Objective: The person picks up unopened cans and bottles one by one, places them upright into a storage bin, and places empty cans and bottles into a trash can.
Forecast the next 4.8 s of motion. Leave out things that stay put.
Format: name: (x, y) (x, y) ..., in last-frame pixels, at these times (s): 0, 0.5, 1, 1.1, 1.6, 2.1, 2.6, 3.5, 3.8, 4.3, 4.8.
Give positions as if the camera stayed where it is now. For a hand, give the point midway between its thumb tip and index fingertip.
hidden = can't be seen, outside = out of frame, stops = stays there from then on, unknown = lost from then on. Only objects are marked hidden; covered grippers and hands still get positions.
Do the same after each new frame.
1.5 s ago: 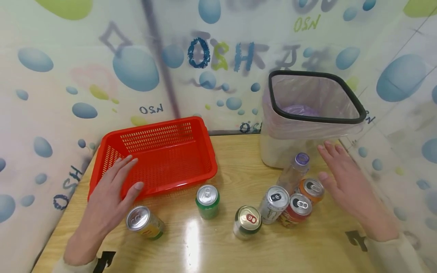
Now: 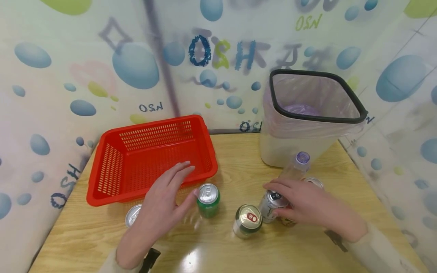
white and pink energy drink can: (271, 206) (246, 183) (239, 181) (239, 180) (244, 176) (244, 176) (247, 174) (234, 164) (220, 154) (179, 149) (161, 150)
left hand: (193, 180) (193, 179) (196, 181) (200, 182) (225, 172) (244, 163) (245, 173) (233, 162) (218, 150) (176, 143) (158, 141)
right hand: (264, 199) (241, 175) (234, 175) (233, 174) (254, 156) (275, 153) (281, 156) (279, 149) (253, 131) (214, 132) (202, 141)

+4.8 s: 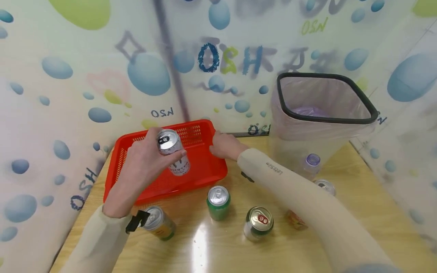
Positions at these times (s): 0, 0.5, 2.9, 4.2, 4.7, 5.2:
white and pink energy drink can: (173, 152) (180, 147) (225, 139) stops
red plastic basket: (167, 162) (188, 162) (203, 160) stops
left hand: (170, 144) (178, 138) (222, 133) (141, 185) (147, 213) (155, 220)
right hand: (212, 144) (231, 152) (247, 151) (245, 152) stops

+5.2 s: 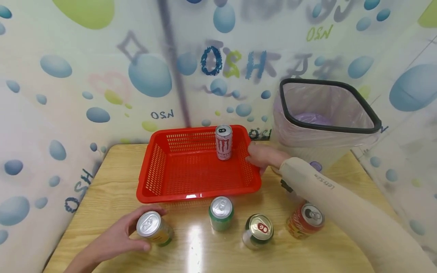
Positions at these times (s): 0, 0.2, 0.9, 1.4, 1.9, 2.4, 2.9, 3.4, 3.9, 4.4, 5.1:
slim orange and green can: (155, 228) (155, 228) (158, 203) (184, 149) (191, 138) (198, 135) (205, 141) (207, 145) stops
left hand: (153, 226) (156, 226) (159, 200) (184, 145) (190, 128) (197, 127) (203, 135) (205, 140) (203, 137) (211, 118) (213, 145)

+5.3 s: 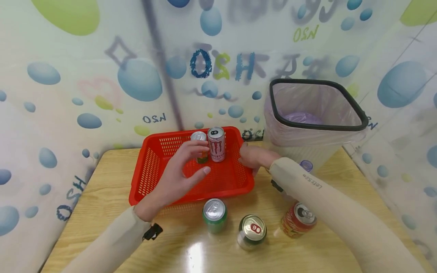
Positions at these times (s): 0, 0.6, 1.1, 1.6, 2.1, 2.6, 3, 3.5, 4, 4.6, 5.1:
green soda can with silver top: (215, 215) (215, 215) (215, 215) (215, 215) (216, 215) (218, 217) (220, 220) (218, 220) (215, 214) (194, 179) (186, 158)
left hand: (205, 161) (207, 202) (200, 219) (207, 219) (215, 218) (220, 220) (223, 222) (222, 222) (220, 216) (197, 177) (187, 154)

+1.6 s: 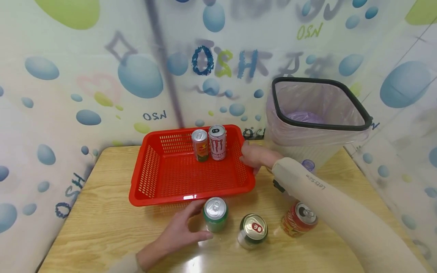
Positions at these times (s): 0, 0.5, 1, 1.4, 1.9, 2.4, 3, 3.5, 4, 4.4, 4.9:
green soda can with silver top: (216, 215) (217, 214) (219, 216) (221, 219) (219, 219) (216, 213) (196, 178) (187, 156) (182, 141) stops
left hand: (207, 218) (216, 217) (221, 220) (223, 221) (223, 221) (221, 215) (199, 176) (188, 152) (183, 136) (178, 134) (178, 140)

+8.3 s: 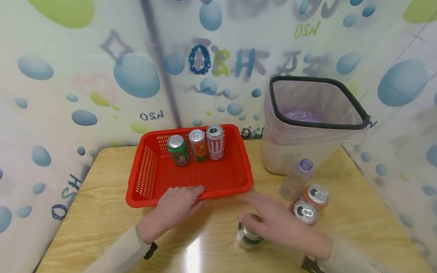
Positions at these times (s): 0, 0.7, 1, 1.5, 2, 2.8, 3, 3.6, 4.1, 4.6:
dark green can with gold top and red tab: (249, 233) (249, 233) (249, 233) (252, 231) (252, 231) (251, 224) (254, 215) (249, 179) (237, 147) (221, 141)
left hand: (199, 201) (201, 201) (201, 201) (200, 202) (200, 203) (191, 196) stops
right hand: (233, 207) (236, 226) (243, 227) (245, 227) (241, 231) (240, 223) (241, 214) (237, 178) (224, 142) (212, 134)

